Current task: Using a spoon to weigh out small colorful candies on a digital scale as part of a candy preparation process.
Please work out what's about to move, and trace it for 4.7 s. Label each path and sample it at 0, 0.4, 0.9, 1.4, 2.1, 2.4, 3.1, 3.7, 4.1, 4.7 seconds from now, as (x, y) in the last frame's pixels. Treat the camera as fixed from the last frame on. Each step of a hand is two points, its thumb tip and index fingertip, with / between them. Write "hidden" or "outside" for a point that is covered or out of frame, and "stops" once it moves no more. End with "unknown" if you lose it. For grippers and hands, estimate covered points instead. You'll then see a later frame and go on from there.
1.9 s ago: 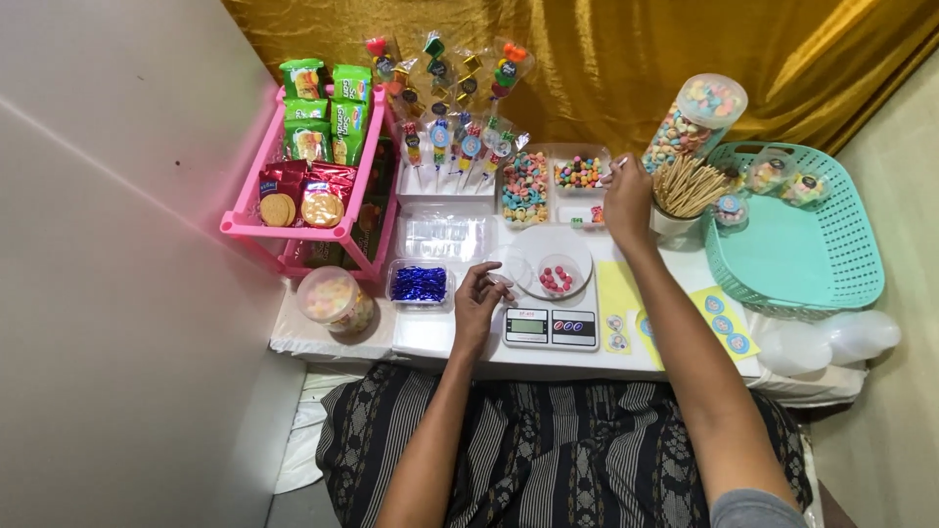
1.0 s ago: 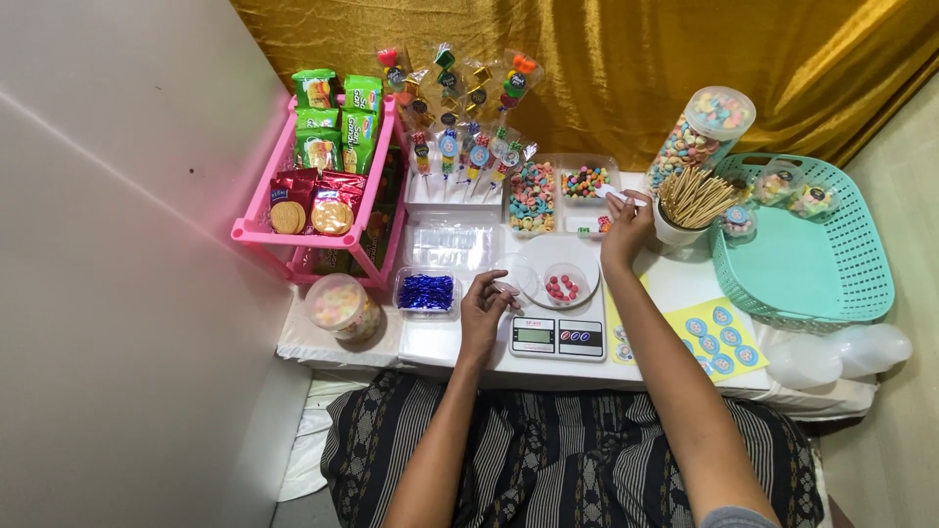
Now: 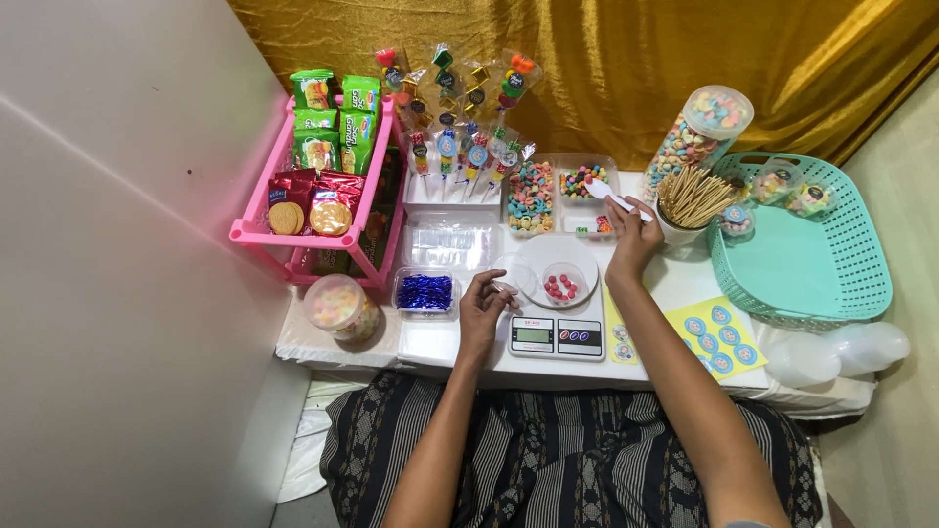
white plastic spoon: (613, 198) (615, 255) (617, 194) (609, 188) (617, 197) (614, 192) (617, 194) (612, 259) (619, 206) (601, 185)
right hand: (633, 209)/(628, 197) (638, 263)/(633, 254) (635, 195)/(619, 192) (629, 189)/(613, 182) (637, 199)/(627, 194) (635, 191)/(625, 186) (635, 200)/(628, 191) (643, 260)/(630, 256) (642, 214)/(626, 205) (617, 178)/(598, 179)

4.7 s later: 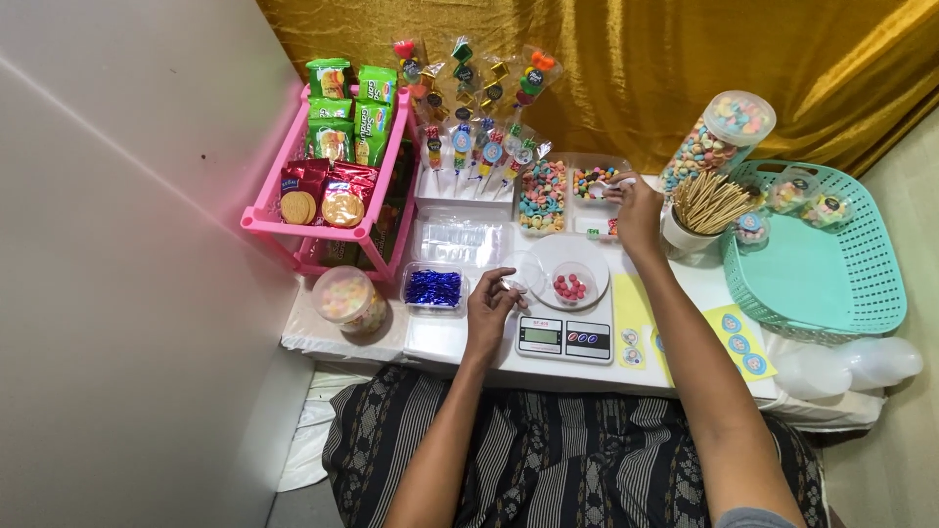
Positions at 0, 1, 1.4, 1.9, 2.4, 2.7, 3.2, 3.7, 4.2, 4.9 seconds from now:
white plastic spoon: (610, 189) (621, 184) (618, 184) (619, 187) (623, 192) (620, 210) (610, 275) (605, 273) (602, 277) (595, 283)
right hand: (628, 182)/(608, 183) (650, 174)/(635, 174) (628, 175)/(613, 178) (635, 184)/(622, 184) (650, 193)/(644, 189) (656, 210)/(646, 207) (639, 265)/(623, 269) (632, 260)/(614, 263) (632, 267)/(613, 268) (620, 278)/(606, 277)

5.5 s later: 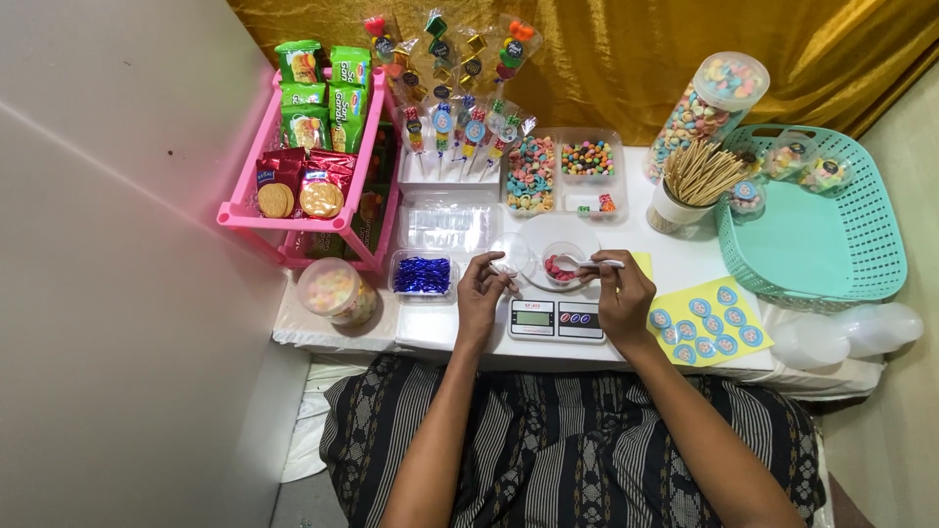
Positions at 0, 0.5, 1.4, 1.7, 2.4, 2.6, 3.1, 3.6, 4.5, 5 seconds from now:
white plastic spoon: (584, 264) (583, 260) (593, 249) (588, 251) (610, 220) (623, 173) (608, 266) (588, 271) (600, 251) (617, 172)
right hand: (610, 259)/(594, 259) (601, 255)/(590, 257) (627, 237)/(612, 239) (617, 237)/(604, 241) (651, 216)/(639, 213) (647, 171)/(651, 163) (633, 263)/(626, 263) (613, 262)/(599, 266) (634, 242)/(623, 243) (626, 171)/(627, 169)

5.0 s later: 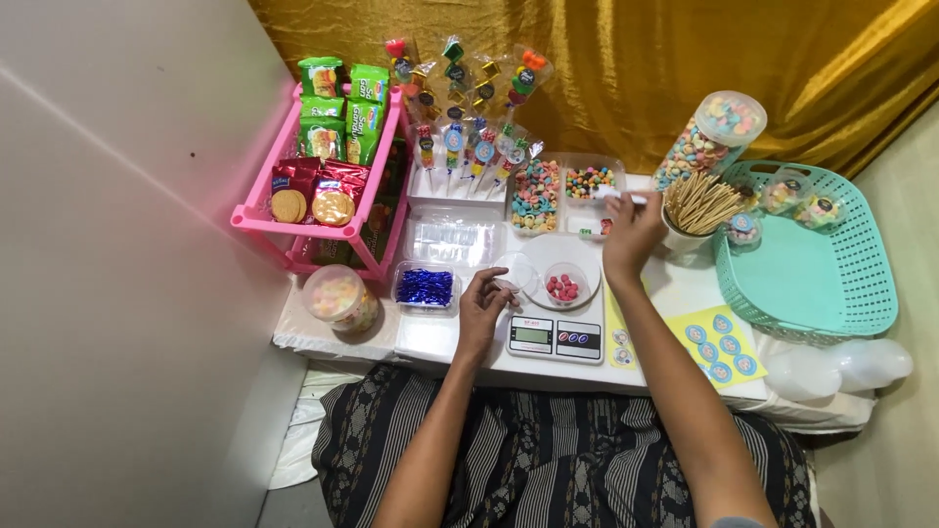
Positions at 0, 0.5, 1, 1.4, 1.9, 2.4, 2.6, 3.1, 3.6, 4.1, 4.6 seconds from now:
white plastic spoon: (619, 195) (601, 187) (604, 178) (610, 188) (614, 194) (613, 192) (614, 180) (604, 178) (608, 184) stops
left hand: (509, 291)/(506, 270) (509, 293)/(501, 267) (509, 293)/(491, 257) stops
right hand: (628, 194)/(629, 192) (615, 181)/(609, 182) (620, 178)/(606, 174) (626, 184)/(614, 185) (636, 192)/(629, 188) (632, 187)/(624, 186) (629, 181)/(620, 177) (621, 178)/(610, 175) (623, 184)/(613, 181) stops

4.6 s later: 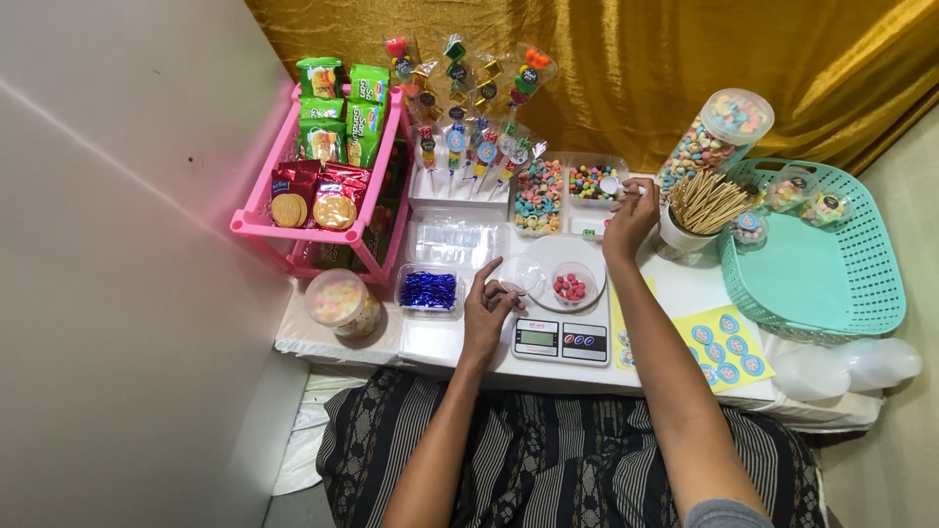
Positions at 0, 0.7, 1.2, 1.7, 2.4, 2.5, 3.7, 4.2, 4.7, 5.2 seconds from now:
white plastic spoon: (621, 188) (619, 190) (608, 187) (613, 178) (612, 177) (610, 176) (603, 170) (605, 171) (601, 174) (616, 207)
right hand: (640, 180)/(624, 183) (645, 179)/(625, 185) (625, 183)/(612, 186) (628, 181)/(615, 175) (625, 181)/(616, 174) (624, 178)/(616, 173) (622, 168)/(614, 163) (629, 170)/(624, 165) (630, 176)/(624, 170) (649, 210)/(640, 208)

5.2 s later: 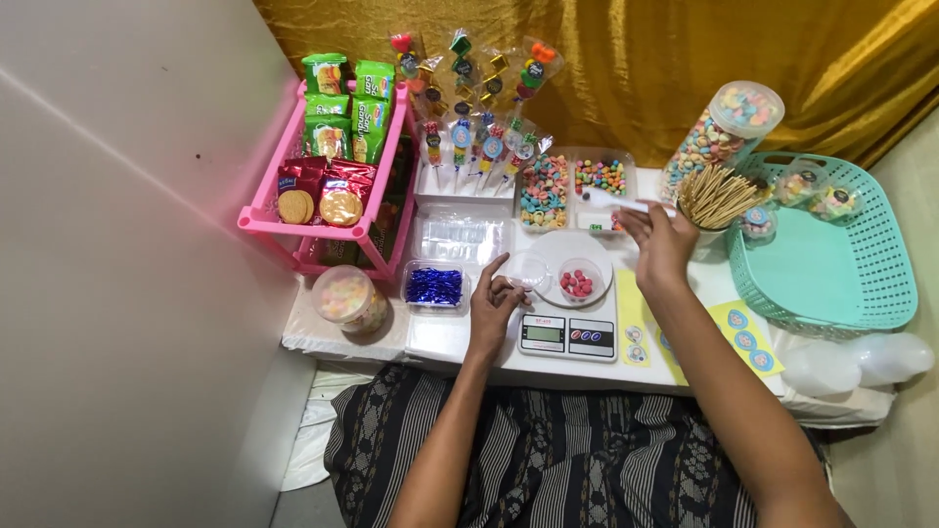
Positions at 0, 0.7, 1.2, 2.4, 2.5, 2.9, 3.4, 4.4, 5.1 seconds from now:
white plastic spoon: (622, 202) (615, 268) (605, 274) (612, 274) (611, 274) (605, 273) (606, 273) (628, 273) (610, 279)
right hand: (656, 205)/(647, 203) (646, 256)/(633, 260) (622, 265)/(611, 267) (641, 255)/(625, 264) (642, 257)/(625, 265) (633, 264)/(621, 270) (639, 263)/(626, 267) (646, 251)/(638, 266) (621, 272)/(613, 274)

